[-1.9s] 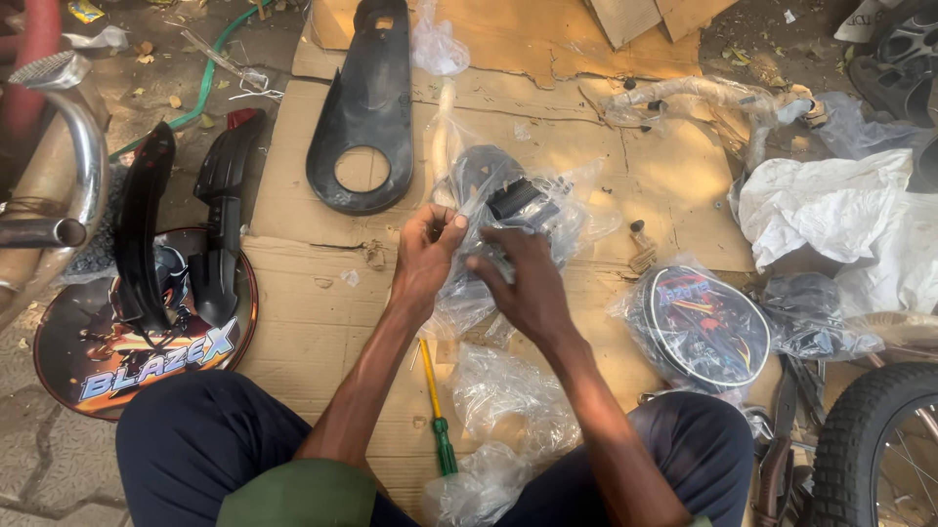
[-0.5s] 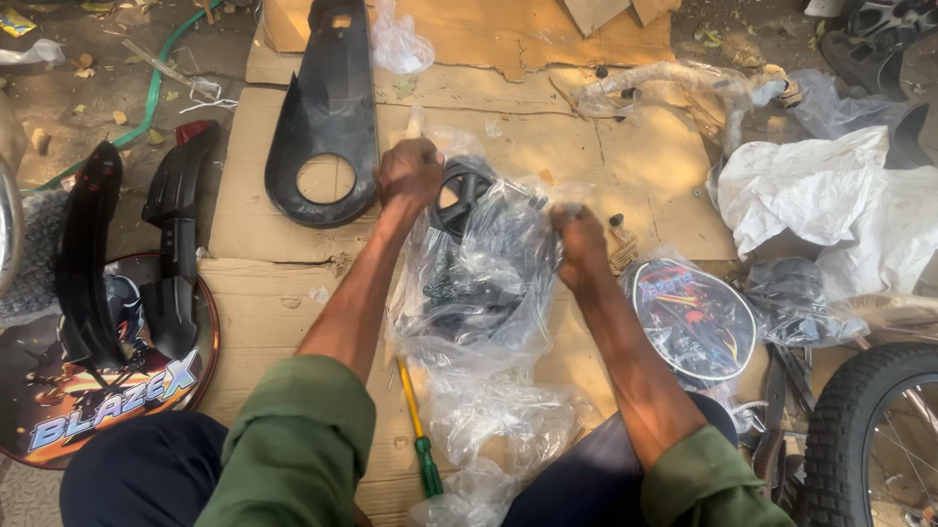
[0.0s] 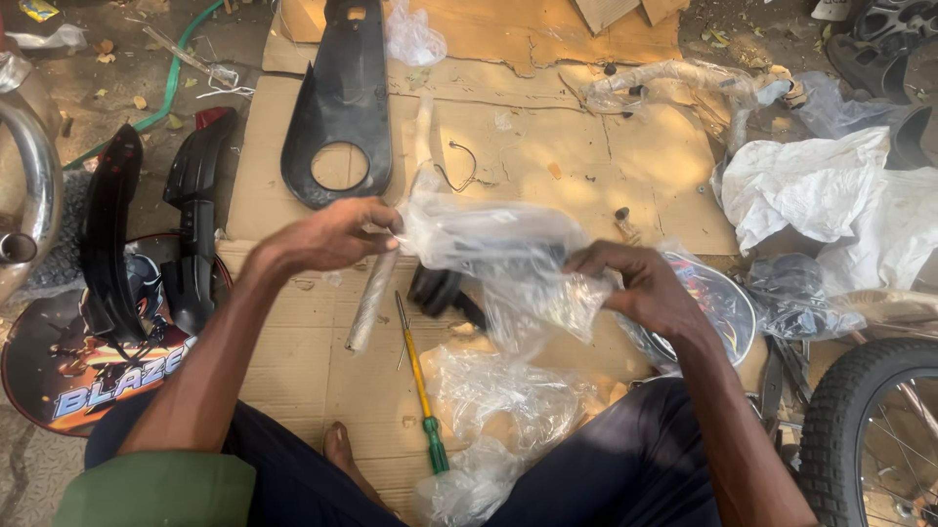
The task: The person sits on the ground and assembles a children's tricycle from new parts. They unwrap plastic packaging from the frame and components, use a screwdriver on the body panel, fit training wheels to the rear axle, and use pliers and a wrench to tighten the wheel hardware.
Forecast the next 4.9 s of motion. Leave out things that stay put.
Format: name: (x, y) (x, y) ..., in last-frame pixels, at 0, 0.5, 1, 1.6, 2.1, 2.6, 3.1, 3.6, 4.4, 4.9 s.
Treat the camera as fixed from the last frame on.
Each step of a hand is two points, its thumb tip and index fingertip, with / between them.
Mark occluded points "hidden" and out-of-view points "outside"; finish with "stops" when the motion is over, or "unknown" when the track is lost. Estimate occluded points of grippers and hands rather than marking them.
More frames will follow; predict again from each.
large clear plastic bag: (506, 263) (510, 287) (505, 290) (529, 196) (483, 164) (589, 244) (556, 386) (539, 429) (543, 417) (543, 417)
black training wheel: (432, 285) (414, 321) stops
grey round pouch with white label: (491, 239) (506, 283) (488, 285) (462, 278) (435, 296) (407, 315) (394, 272) stops
small black cap: hidden hidden hidden hidden (607, 372) (607, 372) (607, 372) (607, 372) (578, 354) (718, 235)
left hand: (398, 237)/(404, 234) (431, 270)/(446, 249) (433, 306)/(445, 290) (412, 242)/(423, 239) (337, 129)/(360, 131) (455, 230)/(459, 198) (382, 238)/(367, 225) (384, 236)/(371, 232) stops
right hand: (573, 300)/(568, 285) (599, 275)/(597, 263) (575, 231)/(581, 226) (717, 59)/(727, 86) (703, 40)/(712, 59) (638, 227)/(657, 209) (524, 431)/(525, 399) (495, 471)/(527, 467) (556, 370)/(568, 349) (701, 225)/(709, 228)

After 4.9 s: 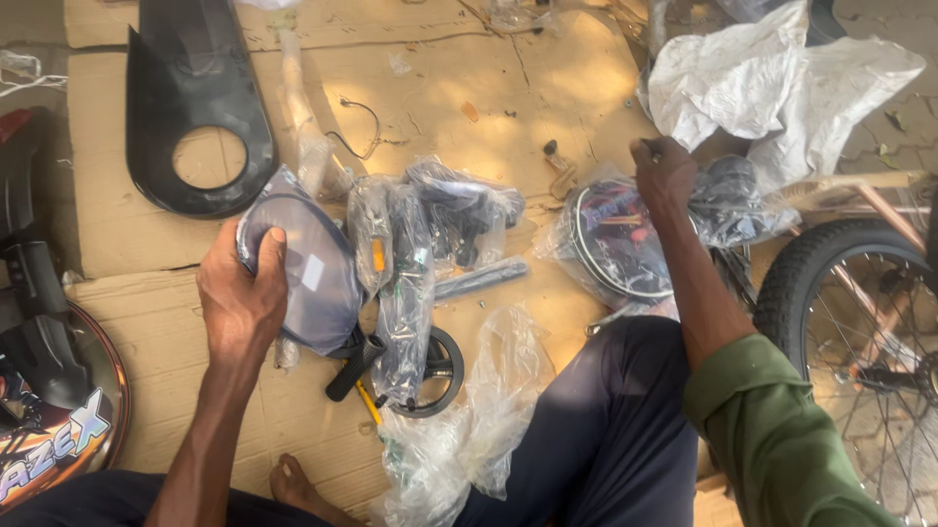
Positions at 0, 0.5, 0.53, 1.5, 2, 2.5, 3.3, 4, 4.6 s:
grey round pouch with white label: (305, 271) (263, 216) (251, 211) (309, 213) (714, 69) (680, 150) stops
bagged black pedals: (372, 234) (372, 234) (372, 234) (372, 234) (372, 234) (372, 218) (306, 202) (172, 245) (180, 245)
clear bag of small parts: (466, 209) (466, 209) (466, 209) (466, 209) (466, 209) (466, 209) (466, 209) (382, 141) (390, 141)
small black cap: (649, 149) (651, 179) (651, 179) (651, 179) (651, 179) hidden hidden hidden hidden
left hand: (277, 232)/(267, 232) (187, 206)/(191, 196) (165, 202)/(172, 192) (237, 201)/(250, 194) (320, 226)/(316, 219) (412, 247)/(352, 204) (246, 196)/(278, 170) (137, 234)/(143, 223) (159, 223)/(155, 213)
right hand: (631, 142)/(640, 142) (573, 178)/(588, 154) (554, 191)/(572, 158) (406, 175)/(390, 158) (700, 125)/(700, 113) (477, 194)/(468, 184) (483, 291)/(479, 282) (343, 222)/(341, 214) (316, 225)/(308, 220)

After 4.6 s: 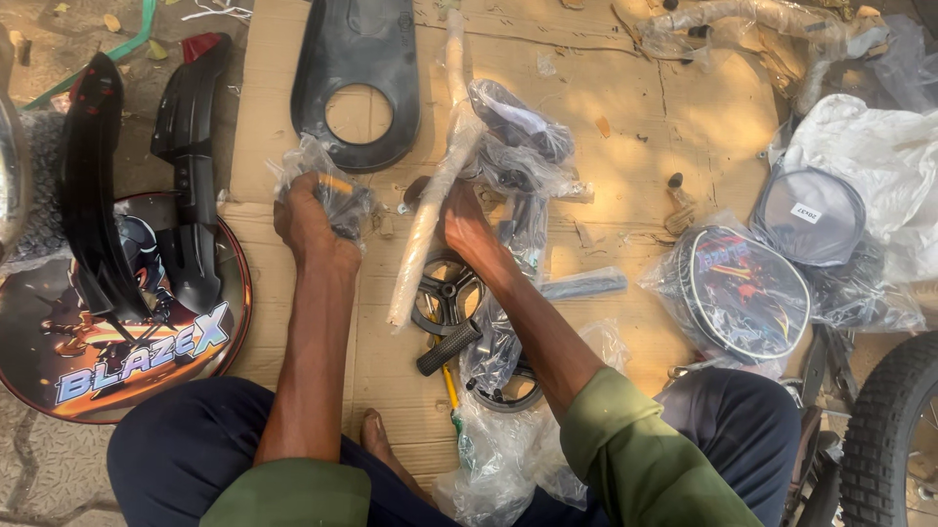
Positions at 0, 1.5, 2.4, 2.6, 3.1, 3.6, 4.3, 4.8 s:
bagged black pedals: (325, 193) (323, 220) stops
long clear plastic bag: (510, 293) (510, 289) (420, 255) (415, 259) (418, 259) stops
bundle of black metal stays: (506, 307) (504, 300) (417, 255) (411, 259) (412, 260) (415, 259) (410, 263) (416, 258)
plastic-wrapped handlebar: (463, 135) (441, 112) stops
small silver hardware pieces: hidden hidden (560, 249) (663, 207) (701, 186) (727, 172) stops
left hand: (314, 169)/(307, 158) (532, 312)/(498, 256) (440, 243)/(419, 223) (438, 245)/(416, 227) (441, 246)/(417, 232) (443, 245)/(417, 223) (438, 248)/(406, 229) (448, 244)/(420, 223)
right hand: (429, 202)/(422, 195) (515, 236)/(528, 258) (556, 245)/(549, 242) (675, 181)/(661, 187) (730, 202)/(729, 190) (719, 176)/(717, 163) (765, 157)/(766, 143) (756, 190)/(747, 179)

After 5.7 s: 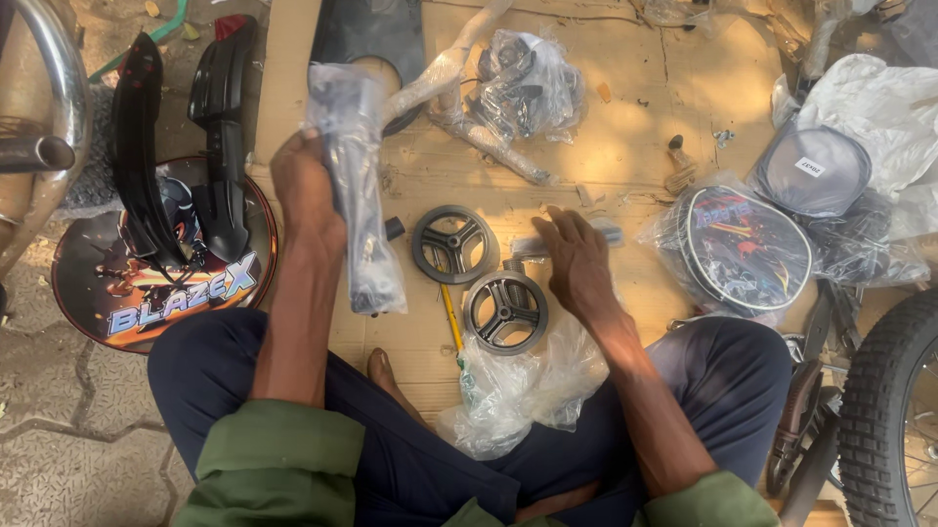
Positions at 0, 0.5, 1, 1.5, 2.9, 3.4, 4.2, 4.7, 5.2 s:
long clear plastic bag: (358, 190) (359, 189) (448, 237) (452, 233) (452, 233) (452, 233) (452, 233) (452, 233) (441, 238)
bundle of black metal stays: (359, 202) (362, 199) (443, 251) hidden (434, 262) (434, 262) (434, 262) (434, 262) (437, 253)
black metal seat post tube: (567, 240) (546, 220) (546, 213) (477, 198) (462, 251) (504, 287) (754, 136) stops
narrow clear plastic sleeve: (567, 240) (546, 220) (545, 213) (474, 198) (446, 231) (380, 206) (541, 268) hidden hidden
left hand: (324, 134)/(340, 129) (315, 131)/(337, 130) (434, 176)/(424, 170) (453, 174)/(457, 177) (388, 173)/(420, 184) (318, 125)/(359, 149) (558, 257)/(545, 224) (496, 202)/(501, 188) (471, 234)/(427, 208)
right hand: (556, 251)/(537, 219) (512, 251)/(526, 235) (551, 237)/(560, 223) (514, 230)/(517, 206) (517, 223)/(505, 229) (567, 304)/(547, 293) (674, 191)/(672, 167) (572, 296)/(579, 290) (544, 364)/(558, 352)

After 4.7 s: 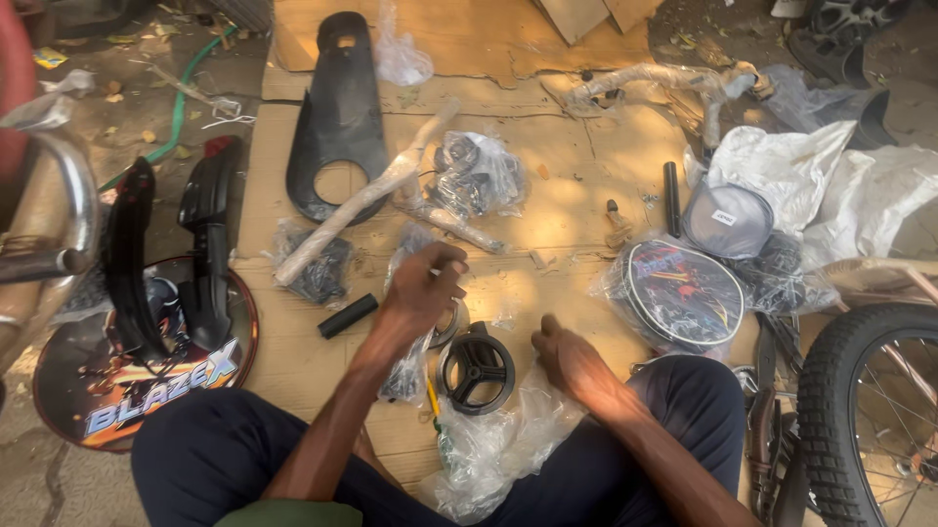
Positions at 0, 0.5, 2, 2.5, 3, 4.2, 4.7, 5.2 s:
long clear plastic bag: (409, 315) (411, 309) (422, 274) (423, 267) (411, 290) (428, 293) (417, 297) (424, 292)
bundle of black metal stays: (405, 344) (409, 324) (416, 296) (414, 285) (406, 308) (419, 319) (409, 316) (410, 321)
left hand: (455, 271)/(459, 259) (439, 303)/(397, 283) (425, 239)/(417, 244) (412, 252)/(405, 252) (424, 242)/(425, 249) (440, 283)/(427, 271) (419, 268)/(420, 252) (431, 264)/(423, 245)
right hand: (538, 351)/(544, 345) (523, 424)/(536, 411) (462, 229)/(473, 226) (468, 274)/(468, 271) (430, 266)/(424, 246) (465, 246)/(468, 246) (489, 264)/(481, 259) (455, 258)/(460, 249)

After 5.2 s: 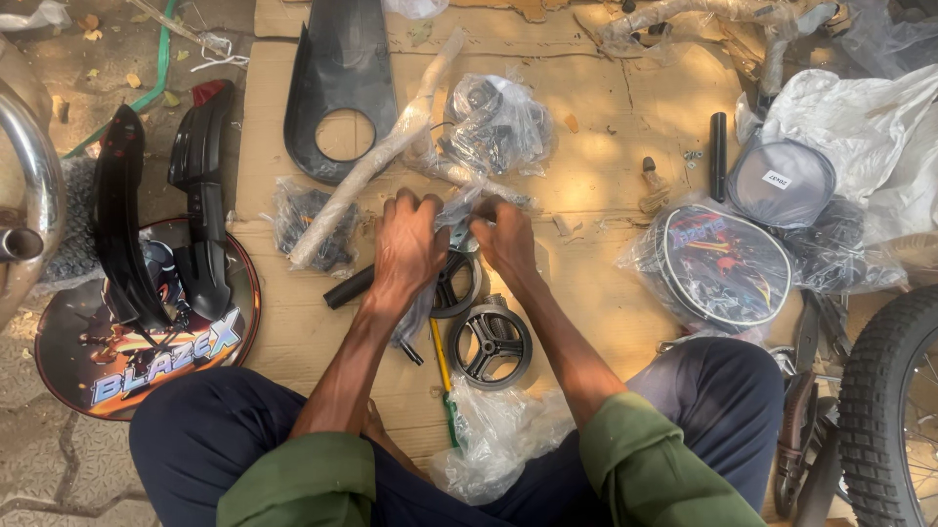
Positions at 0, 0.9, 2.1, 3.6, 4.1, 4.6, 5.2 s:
long clear plastic bag: (437, 261) (425, 256) (452, 237) (492, 198) (475, 211) (436, 148) (463, 120)
bundle of black metal stays: (422, 290) (412, 269) (511, 294) (553, 224) (539, 246) (520, 229) (540, 228)
left hand: (444, 229)/(437, 208) (458, 178)/(448, 179) (475, 281)/(503, 256) (436, 190)/(418, 185) (428, 185)/(423, 190) (384, 81)/(395, 89) (352, 115)/(371, 94)
right hand: (471, 221)/(477, 210) (513, 257)/(520, 245) (526, 181)/(522, 186) (570, 239)/(576, 241) (553, 266)/(568, 233) (577, 258)/(582, 240) (574, 244)/(597, 213)

